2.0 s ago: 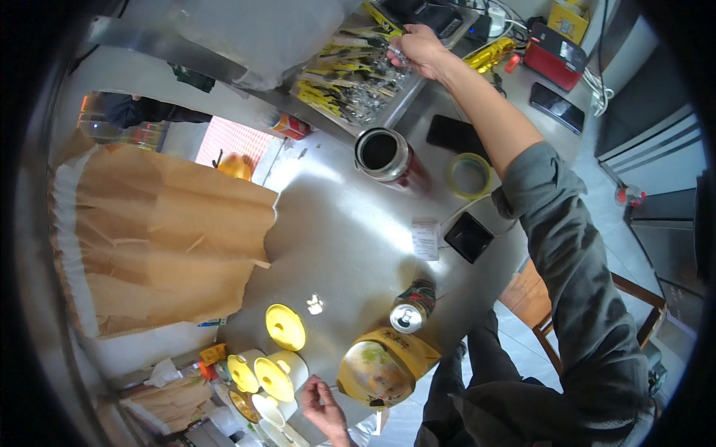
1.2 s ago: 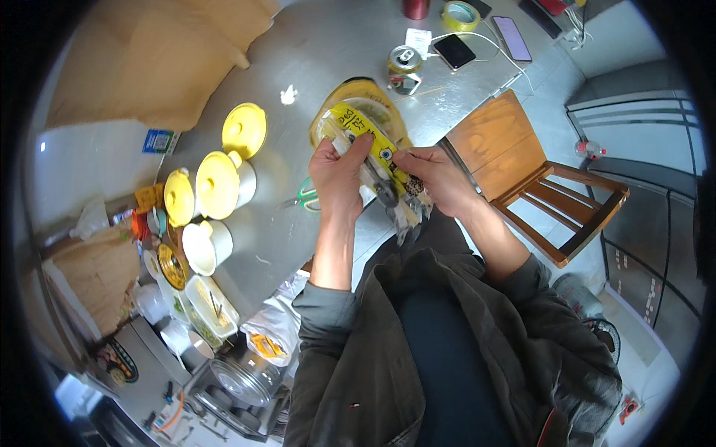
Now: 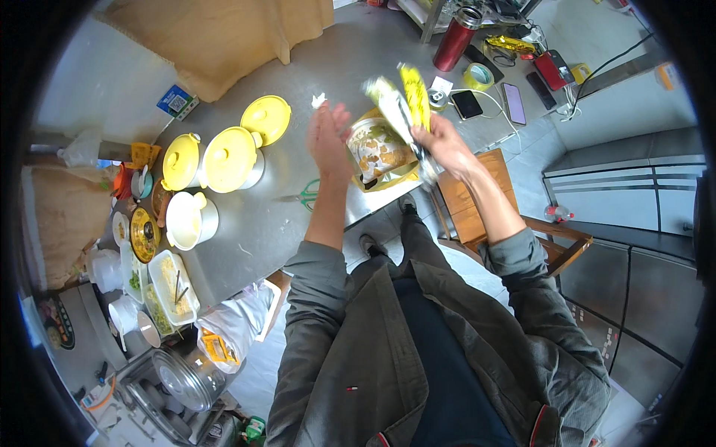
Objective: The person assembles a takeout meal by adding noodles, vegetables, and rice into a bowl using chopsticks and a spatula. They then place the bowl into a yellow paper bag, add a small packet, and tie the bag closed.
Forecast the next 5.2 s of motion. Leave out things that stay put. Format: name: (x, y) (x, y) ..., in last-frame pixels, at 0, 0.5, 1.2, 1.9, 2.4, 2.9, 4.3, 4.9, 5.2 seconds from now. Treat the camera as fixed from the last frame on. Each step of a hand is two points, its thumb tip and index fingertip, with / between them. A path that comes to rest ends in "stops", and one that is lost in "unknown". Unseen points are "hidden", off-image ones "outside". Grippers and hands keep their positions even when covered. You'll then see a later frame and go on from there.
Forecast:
yellow takeout bag: (383, 154) (375, 157) (380, 150) (356, 152) (375, 151) (383, 163) (376, 154) (385, 146) (381, 157)
bunch of wrapped cutlery packets: (407, 117) (366, 143) (363, 148) (341, 150) (373, 148) hidden hidden hidden hidden
left hand: (335, 114)/(330, 107) (334, 127)/(333, 124) (342, 125)/(338, 123) (325, 172)/(344, 184) (352, 158)/(354, 165) (353, 135)/(363, 144) (329, 154)/(333, 169) (353, 157)/(360, 157) (345, 152)/(340, 157)
right hand: (404, 128)/(399, 120) (386, 148)/(382, 124) (372, 159)/(368, 133) (349, 158)/(343, 133) (393, 128)/(392, 125) (368, 141)/(372, 134) (383, 171)/(384, 172) (390, 171)/(380, 150) (369, 161)/(361, 144)

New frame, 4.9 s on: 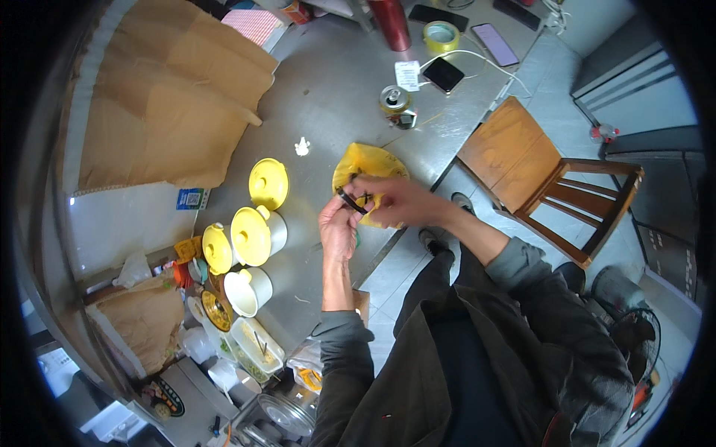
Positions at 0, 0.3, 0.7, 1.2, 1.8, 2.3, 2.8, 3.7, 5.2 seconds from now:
yellow takeout bag: (369, 174) (374, 182) (368, 187) (372, 186) (369, 184) (369, 184) (369, 184) (369, 184) (375, 194)
white paper receipt: (407, 75) (407, 75) (407, 75) (407, 75) (460, 153) (495, 150) (512, 100) (455, 178) (330, 190)
strip of clear tape: hidden hidden hidden hidden hidden hidden (503, 97) (473, 181) (362, 176)
left hand: (345, 198)/(351, 195) (338, 193)/(334, 202) (328, 197)/(328, 198) (366, 193)/(363, 192) (471, 162)/(456, 111) (493, 146)/(498, 137) (503, 103)/(494, 91) (462, 192)/(453, 180) (339, 172)/(330, 160)
right hand: (377, 205)/(359, 187) (360, 197)/(346, 183) (384, 189)/(392, 195) (402, 147)/(394, 140) (460, 138)/(445, 132) (500, 110)/(497, 97) (508, 101)/(506, 102) (487, 179)/(482, 176) (360, 183)/(359, 180)

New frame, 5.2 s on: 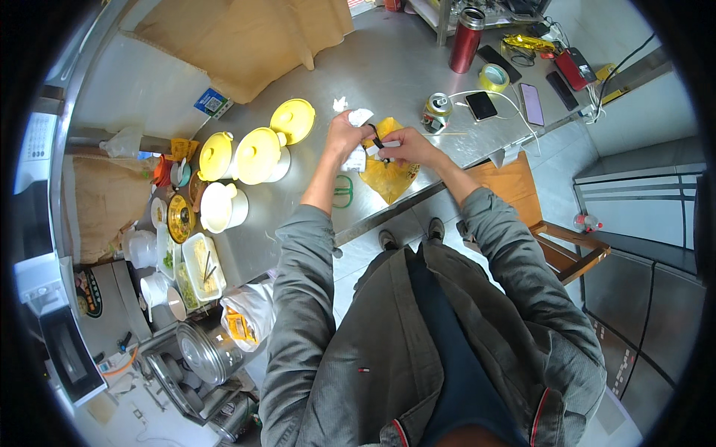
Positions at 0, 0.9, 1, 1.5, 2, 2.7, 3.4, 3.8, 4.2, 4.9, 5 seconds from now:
yellow takeout bag: (388, 165) (396, 167) (396, 168) (389, 165) (388, 160) (386, 163) (392, 164) (378, 94) (370, 57) (360, 15) (360, 15)
white paper receipt: (357, 143) (377, 162) (376, 163) (380, 165) (377, 165) (381, 163) (368, 158) (353, 70) hidden hidden hidden
left hand: (372, 132)/(368, 121) (378, 144)/(374, 138) (377, 145)/(373, 139) (385, 131)/(383, 136) (386, 131)/(385, 136) (386, 146)/(385, 135) (365, 137)/(354, 113) (302, 216)/(289, 217) (342, 294)/(333, 299) (335, 256)/(332, 253) (321, 238)/(319, 233)
right hand: (382, 150)/(381, 149) (385, 140)/(384, 144) (383, 140)/(383, 144) (387, 142)/(388, 142) (384, 142)/(383, 150) (396, 155)/(395, 135) (390, 149)/(394, 146) (374, 71)/(381, 75) (362, 10)/(369, 13) (357, 48)/(359, 47) (367, 132)/(362, 133)

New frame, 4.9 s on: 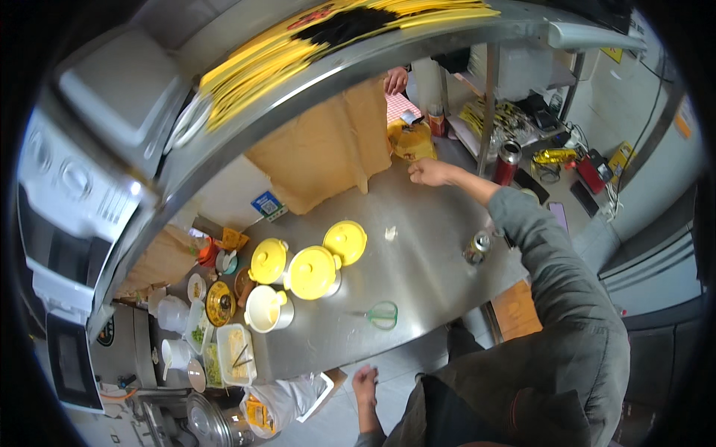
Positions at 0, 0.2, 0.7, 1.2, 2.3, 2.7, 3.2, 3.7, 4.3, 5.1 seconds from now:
left hand: (371, 374)/(367, 371) (361, 359)/(359, 353) (212, 353)/(236, 347) unknown
right hand: (407, 186)/(408, 184) (417, 276)/(412, 274) (427, 353)/(427, 349) (425, 321)/(420, 307) (476, 327)/(471, 321) (450, 338)/(447, 334) (345, 431)/(341, 423) (238, 424)/(239, 426) (184, 398)/(185, 395) (171, 366)/(174, 366)

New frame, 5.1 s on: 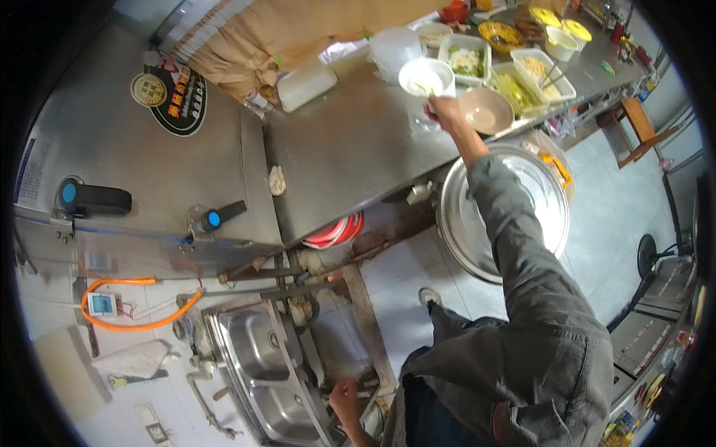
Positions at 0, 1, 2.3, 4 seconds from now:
white slotted spatula: (425, 89) (441, 60) (342, 110) (236, 122)
white plastic takeout bowl: (426, 79) (417, 85) (319, 196) (120, 263)
steel rice steamer door: (151, 151) (151, 151) (151, 151) (200, 129)
left hand: (349, 378)/(348, 379) (397, 94)/(390, 98) (308, 188)/(315, 191) (124, 306)/(126, 300)
right hand: (428, 98)/(426, 103) (449, 87)/(456, 90) (336, 139)/(337, 146) (248, 154)/(245, 137)

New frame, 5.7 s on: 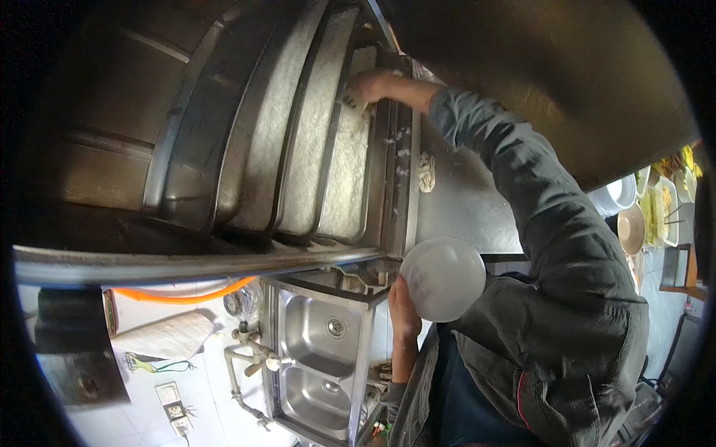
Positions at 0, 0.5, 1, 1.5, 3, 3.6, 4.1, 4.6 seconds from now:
white slotted spatula: (356, 101) (318, 160) (317, 160) (330, 132) (318, 151) (365, 177) (312, 148) (309, 164)
white plastic takeout bowl: (442, 279) (442, 290) (437, 282) (434, 278) (377, 207) (371, 190) (384, 221) (388, 231)
left hand: (378, 309)/(393, 300) (395, 289)/(410, 283) (397, 275)/(415, 270) (389, 279)/(405, 272) (344, 230)/(353, 221) (343, 219)/(349, 204) (354, 246)/(365, 228) (356, 257)/(367, 238)
right hand: (314, 160)/(314, 158) (333, 161)/(335, 156) (342, 137)/(345, 135) (325, 140)/(327, 138) (330, 152)/(339, 158) (404, 169)/(395, 164) (314, 140)/(312, 140) (324, 149)/(320, 148)

